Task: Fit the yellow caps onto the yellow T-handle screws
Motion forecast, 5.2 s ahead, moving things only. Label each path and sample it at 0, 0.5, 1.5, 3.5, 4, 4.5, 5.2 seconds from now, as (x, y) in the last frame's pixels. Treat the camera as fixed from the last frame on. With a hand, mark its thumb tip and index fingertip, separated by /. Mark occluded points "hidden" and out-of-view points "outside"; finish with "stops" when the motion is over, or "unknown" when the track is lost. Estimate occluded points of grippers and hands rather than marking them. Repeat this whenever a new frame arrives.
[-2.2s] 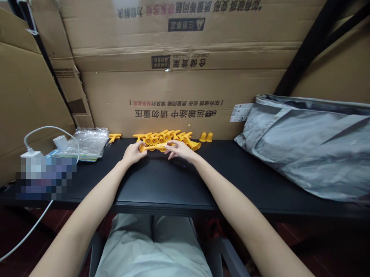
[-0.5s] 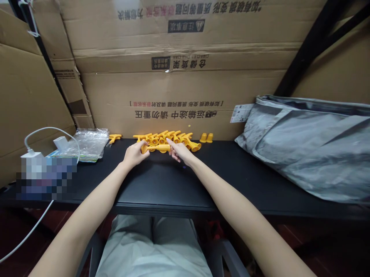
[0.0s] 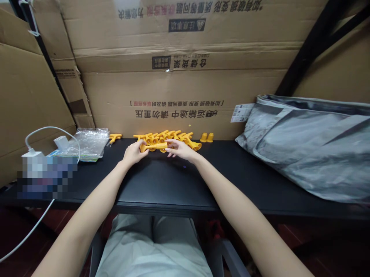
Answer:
yellow bell-shaped cap: (204, 137) (204, 137) (204, 137) (204, 137) (203, 135) (205, 135) (209, 130)
left hand: (148, 150)/(146, 146) (150, 149)/(147, 147) (151, 149)/(148, 146) (151, 151)/(150, 155) (153, 153)/(153, 157) (125, 147)/(120, 144) (127, 149)/(125, 149)
right hand: (164, 149)/(163, 141) (164, 150)/(164, 143) (165, 141)/(166, 148) (206, 145)/(204, 143) (204, 140)/(203, 137) (204, 139)/(203, 136) (204, 133)/(206, 129)

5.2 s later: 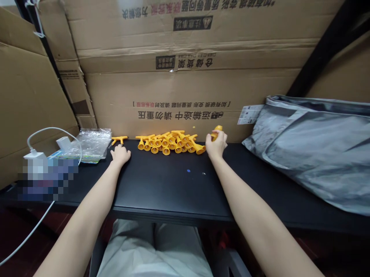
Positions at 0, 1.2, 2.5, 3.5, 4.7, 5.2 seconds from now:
yellow T-handle screw: (121, 141) (143, 155) (152, 153) stops
yellow bell-shaped cap: (216, 133) (165, 157) (167, 153) stops
left hand: (129, 150)/(127, 151) (137, 157)/(141, 154) (149, 156)/(151, 153) stops
right hand: (209, 136)/(211, 131) (168, 161)/(163, 153) (169, 148)/(168, 151) (170, 152)/(171, 151) (167, 148)/(173, 156) (167, 146)/(176, 158)

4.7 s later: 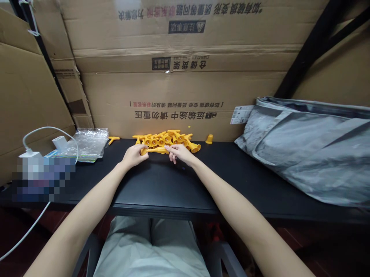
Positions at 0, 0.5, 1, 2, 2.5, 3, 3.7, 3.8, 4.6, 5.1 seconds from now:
yellow T-handle screw: (149, 151) (149, 150) (149, 150) (149, 149) (149, 149) (149, 149) (149, 149) (150, 149) (173, 123) (171, 127)
yellow bell-shaped cap: (162, 150) (163, 149) (163, 149) (162, 149) (163, 148) (163, 149) (163, 149) (163, 149) (182, 130) (176, 135)
right hand: (163, 147)/(169, 155) (163, 144)/(172, 156) (163, 145)/(167, 153) (163, 150)/(166, 150) (163, 145)/(167, 151) (163, 142)/(170, 153) (164, 142)/(168, 152) (164, 142)/(168, 152) (177, 132)/(184, 129) (172, 141)/(171, 132)

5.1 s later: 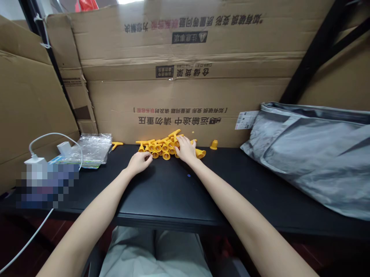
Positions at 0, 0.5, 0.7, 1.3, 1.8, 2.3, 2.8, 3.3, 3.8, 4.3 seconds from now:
yellow T-handle screw: (117, 144) (117, 144) (117, 144) (117, 144) (117, 144) (117, 144) (117, 146) (126, 149) (129, 152) (131, 156)
yellow bell-shaped cap: (214, 145) (214, 145) (214, 145) (215, 144) (215, 143) (214, 145) (217, 141) (207, 132) (198, 138) (196, 138)
clear plastic packaging bag: (92, 150) (92, 150) (92, 150) (92, 150) (92, 150) (92, 150) (94, 151) (101, 153) stops
left hand: (152, 157)/(152, 161) (152, 157)/(152, 162) (152, 157)/(152, 163) (152, 157)/(151, 162) (137, 150)/(137, 150) (121, 155)/(115, 153) (126, 154)/(123, 155) (136, 154)/(137, 155) (124, 156)/(122, 151) (128, 157)/(132, 154)
right hand: (176, 147)/(175, 138) (204, 140)/(206, 132) (209, 147)/(211, 144) (208, 146)/(210, 144) (208, 146)/(210, 145) (207, 148)/(209, 146) (214, 144)/(215, 141) (205, 137)/(206, 132) (197, 142)/(196, 138) (194, 142)/(194, 139)

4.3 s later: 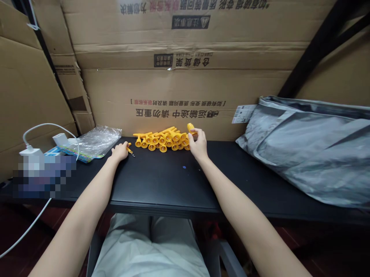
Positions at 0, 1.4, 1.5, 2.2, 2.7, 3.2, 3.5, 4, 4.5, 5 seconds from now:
yellow T-handle screw: (128, 148) (143, 147) (143, 147) (148, 149) stops
yellow bell-shaped cap: (192, 130) (166, 147) stops
left hand: (125, 149)/(129, 146) (139, 151)/(141, 147) (139, 151)/(141, 147) (145, 152)/(146, 147) (144, 154)/(145, 150) (144, 153)/(145, 149) (144, 153)/(146, 150) stops
right hand: (190, 134)/(190, 132) (169, 151)/(166, 143) (169, 151)/(166, 143) (168, 151)/(165, 143) (167, 152)/(164, 145) (168, 150)/(163, 143) (167, 149)/(164, 142) (166, 141)/(169, 153) (166, 142)/(170, 153) (163, 153)/(165, 147)

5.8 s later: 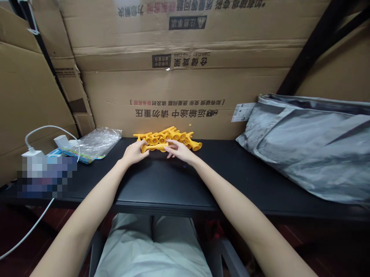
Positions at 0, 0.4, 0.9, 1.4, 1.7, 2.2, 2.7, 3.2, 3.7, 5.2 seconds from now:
left hand: (148, 151)/(148, 146) (149, 150)/(148, 147) (149, 148)/(147, 147) (149, 148)/(147, 147) (149, 149)/(148, 147) (151, 152)/(148, 147) (151, 151)/(148, 147) (152, 152)/(148, 147) (152, 151)/(149, 142) (138, 142)/(135, 139)
right hand: (164, 147)/(163, 143) (164, 150)/(163, 143) (163, 151)/(162, 145) (163, 149)/(164, 151) (164, 146)/(164, 151) (164, 145)/(167, 152) (163, 144)/(165, 151) (162, 143)/(166, 151) (163, 142)/(166, 148) (191, 139)/(192, 131)

